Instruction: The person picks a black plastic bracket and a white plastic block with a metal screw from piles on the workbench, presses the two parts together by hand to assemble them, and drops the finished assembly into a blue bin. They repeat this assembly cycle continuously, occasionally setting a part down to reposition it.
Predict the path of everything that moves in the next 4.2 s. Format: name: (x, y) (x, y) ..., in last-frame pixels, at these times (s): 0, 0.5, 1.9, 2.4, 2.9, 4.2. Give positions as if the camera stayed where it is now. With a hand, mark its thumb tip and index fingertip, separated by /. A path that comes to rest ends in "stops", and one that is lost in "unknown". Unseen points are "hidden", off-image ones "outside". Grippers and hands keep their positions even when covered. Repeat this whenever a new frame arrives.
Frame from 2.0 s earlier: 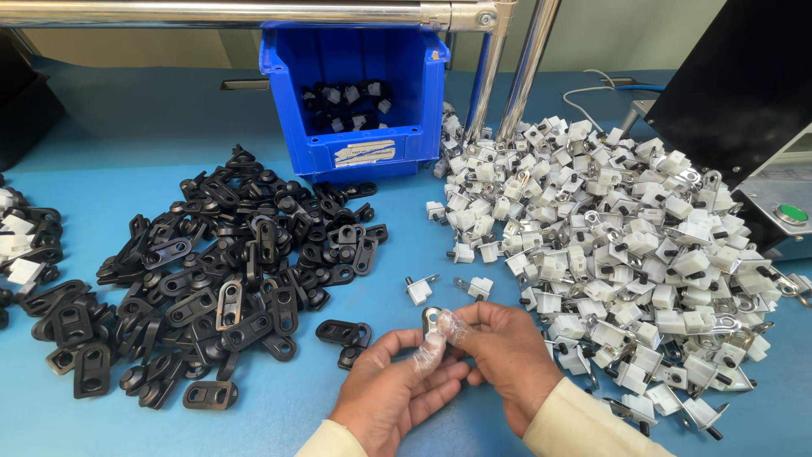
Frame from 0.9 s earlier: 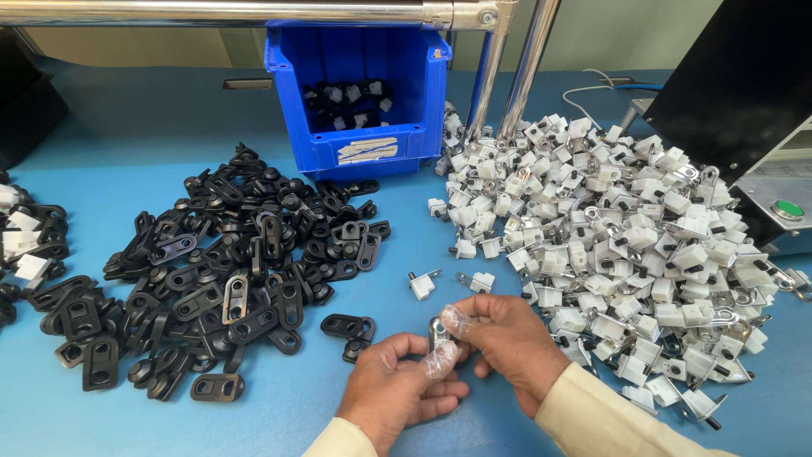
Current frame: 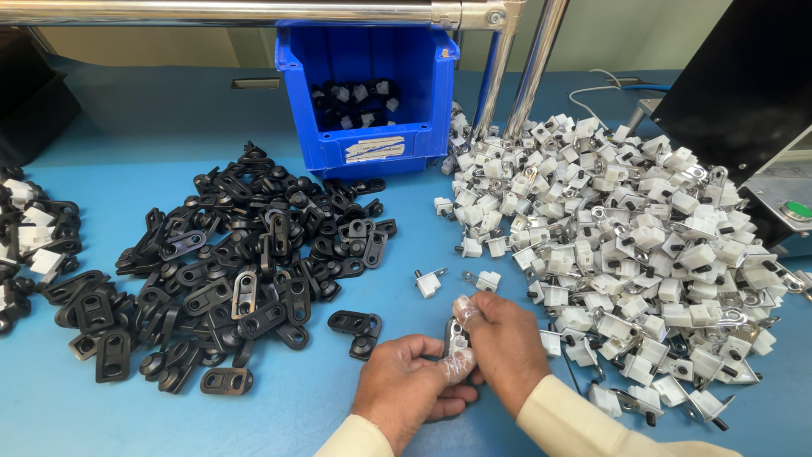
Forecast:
black bracket and white block assembly: (455, 340) (452, 338) (456, 396) hidden hidden hidden
black plastic bracket: (354, 322) (354, 322) (354, 322) (354, 322) (354, 322) (427, 350)
white block with metal tab: (429, 284) (429, 284) (429, 284) (429, 284) (426, 279) (451, 324)
left hand: (465, 354)/(461, 358) (459, 350)/(461, 356) (415, 380)/(411, 356) unknown
right hand: (459, 303)/(457, 325) (459, 326)/(452, 329) (461, 368)/(450, 368) (451, 265)/(441, 249) (428, 284)/(425, 270) (456, 329)/(451, 300)

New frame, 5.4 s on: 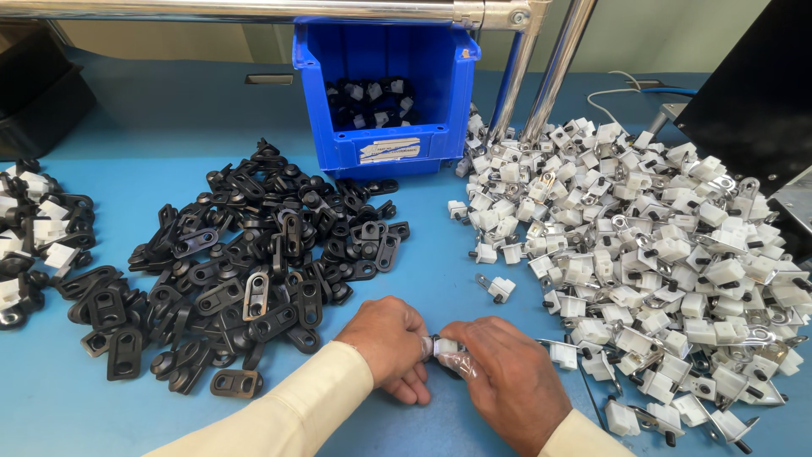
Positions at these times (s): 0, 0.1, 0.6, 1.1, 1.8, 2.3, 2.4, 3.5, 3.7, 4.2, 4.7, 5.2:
black plastic bracket: (440, 355) (441, 354) (448, 360) (437, 351) (452, 352) (449, 352) (450, 345) (432, 330) (434, 338) (449, 353) (444, 343) (438, 344)
white block with metal tab: (445, 348) (445, 348) (449, 340) (443, 344) (452, 328) (451, 327) (453, 320) (442, 328) (441, 338) (446, 345) (442, 337) (435, 340)
left hand: (425, 344)/(427, 357) (424, 342)/(428, 355) (426, 344)/(426, 355) (417, 340)/(426, 356) (462, 352)/(432, 374) (429, 339)/(436, 350) (435, 332)/(435, 341) (447, 347)/(436, 304) (443, 354)/(432, 315) (446, 370)/(449, 322) (449, 356)/(443, 323) (451, 352)/(438, 331)
right hand: (470, 363)/(449, 331) (466, 362)/(447, 332) (454, 349)/(448, 320) (463, 356)/(441, 329) (455, 330)/(445, 316) (457, 331)/(445, 310) (462, 326)/(445, 297) (459, 310)/(451, 328) (454, 326)/(450, 336) (459, 334)/(464, 348) (456, 333)/(455, 344) (465, 341)/(453, 334)

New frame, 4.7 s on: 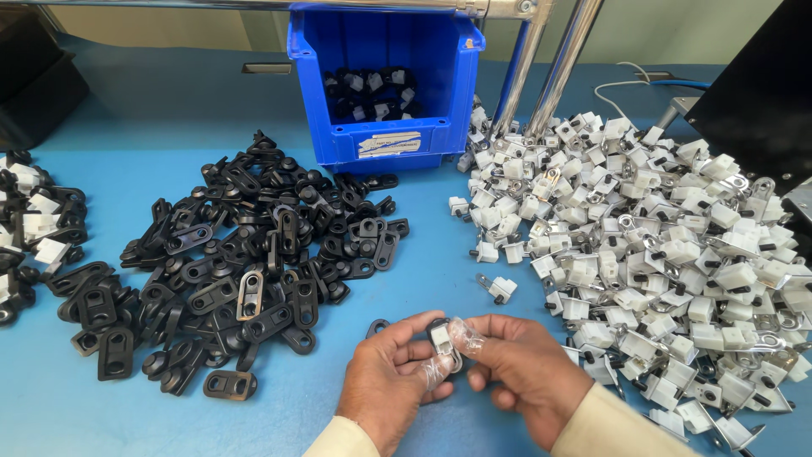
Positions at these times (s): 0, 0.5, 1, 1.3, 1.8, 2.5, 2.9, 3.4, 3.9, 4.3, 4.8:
black plastic bracket: (443, 343) (437, 344) (436, 333) (428, 327) (432, 338) (457, 318) (457, 324) (456, 321) (461, 342) (457, 342) (454, 335)
white block with metal tab: (441, 338) (434, 340) (436, 332) (432, 328) (436, 336) (456, 327) (457, 331) (456, 327) (464, 344) (460, 345) (454, 338)
left hand: (448, 356)/(442, 321) (450, 352)/(437, 330) (448, 349)/(433, 307) (443, 343)/(430, 313) (450, 340)/(434, 319) (448, 317)/(456, 328) (458, 324)/(454, 332) (458, 320)/(455, 332) (469, 345)/(460, 350) (467, 347)/(457, 352) (457, 332)/(448, 346)
right hand: (456, 332)/(454, 343) (465, 342)/(453, 333) (458, 339)/(452, 341) (458, 328)/(450, 344) (457, 331)/(452, 344) (474, 311)/(466, 330) (477, 322)/(465, 327) (477, 326)/(462, 329) (477, 315)/(471, 337) (465, 308)/(464, 330) (470, 305)/(458, 330)

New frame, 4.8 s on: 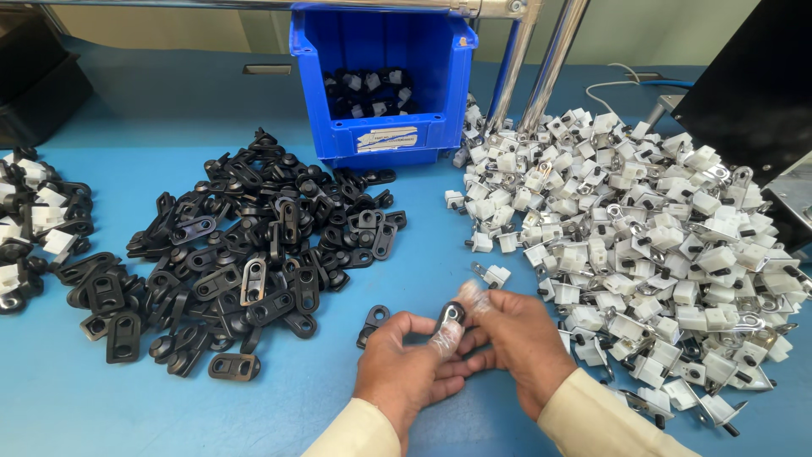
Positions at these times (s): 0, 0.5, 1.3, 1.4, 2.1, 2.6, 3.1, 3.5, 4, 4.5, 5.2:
black plastic bracket: (450, 322) (444, 321) (438, 319) (440, 318) (456, 359) hidden hidden hidden hidden hidden hidden
white block with metal tab: (450, 326) (446, 325) (437, 321) (438, 320) (456, 359) hidden hidden hidden hidden hidden hidden
black plastic bracket: (373, 325) (373, 325) (373, 325) (373, 325) (373, 325) (373, 329) (385, 321) (400, 337) (391, 324) (393, 332) (412, 318)
white block with metal tab: (496, 275) (496, 275) (496, 275) (496, 275) (496, 275) (496, 275) (470, 291) (454, 320) (443, 315) (468, 295) (471, 294)
left hand: (454, 319)/(445, 334) (450, 320)/(444, 332) (435, 312)/(436, 329) (434, 309)/(438, 326) (436, 373)/(438, 358) (362, 332)/(351, 304) (378, 342)/(379, 301) (371, 348)/(402, 323) (370, 343)/(404, 309) (402, 349)/(379, 318) (417, 339)/(436, 303)
right hand: (466, 294)/(455, 319) (458, 297)/(454, 314) (466, 395)/(445, 346) (472, 371)/(457, 341) (466, 339)/(457, 344) (494, 233)/(490, 224) (481, 287)/(477, 270) (448, 322)/(457, 309) (451, 321)/(434, 295) (473, 306)/(467, 273) (474, 306)/(470, 273)

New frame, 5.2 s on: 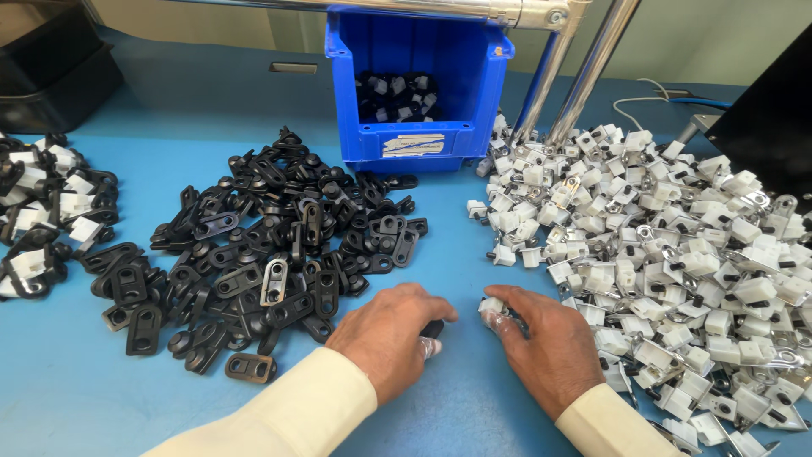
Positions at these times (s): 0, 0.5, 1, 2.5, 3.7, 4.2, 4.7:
black plastic bracket: (431, 330) (416, 343) (414, 345) (437, 339) (445, 339) (444, 317) (449, 340)
white block with metal tab: (491, 308) (491, 308) (490, 308) (450, 338) (452, 315) (454, 307) (453, 318)
left hand: (434, 350)/(454, 314) (400, 352)/(425, 345) (396, 344)/(422, 340) (429, 324)/(429, 340) (435, 323)/(437, 338) (455, 333)/(441, 348) (435, 328)/(439, 339)
right hand: (492, 320)/(489, 286) (488, 317)/(489, 282) (485, 316)/(489, 284) (461, 350)/(451, 319) (453, 321)/(444, 298) (465, 317)/(453, 282) (460, 324)/(448, 297)

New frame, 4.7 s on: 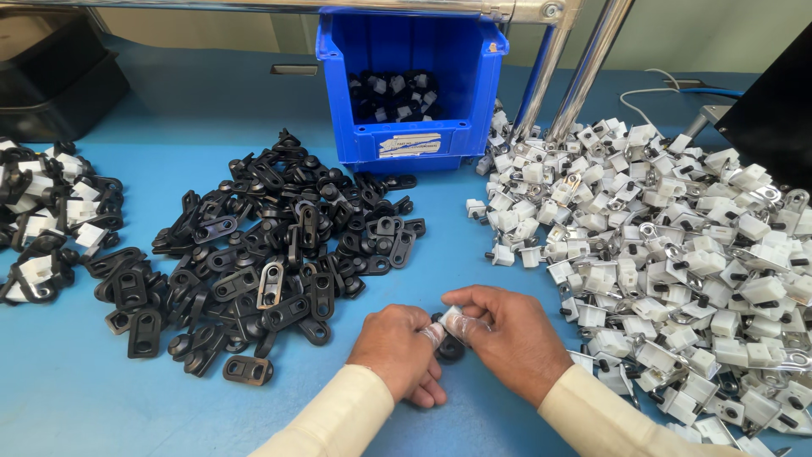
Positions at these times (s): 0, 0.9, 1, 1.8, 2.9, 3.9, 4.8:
black plastic bracket: (448, 341) (435, 312) (435, 313) (442, 346) (421, 316) (410, 318) (444, 315)
white block with metal tab: (452, 319) (452, 308) (452, 308) (438, 338) (426, 318) (404, 313) (442, 323)
left hand: (434, 328)/(439, 340) (437, 336)/(432, 283) (441, 339)/(433, 283) (445, 355)/(441, 320) (436, 328)/(423, 304) (423, 320)/(407, 313) (429, 317)/(442, 320)
right hand: (460, 324)/(448, 297) (452, 309)/(448, 298) (451, 305)/(451, 299) (449, 327)/(450, 336) (445, 312)/(439, 329) (446, 311)/(438, 333) (464, 311)/(455, 324)

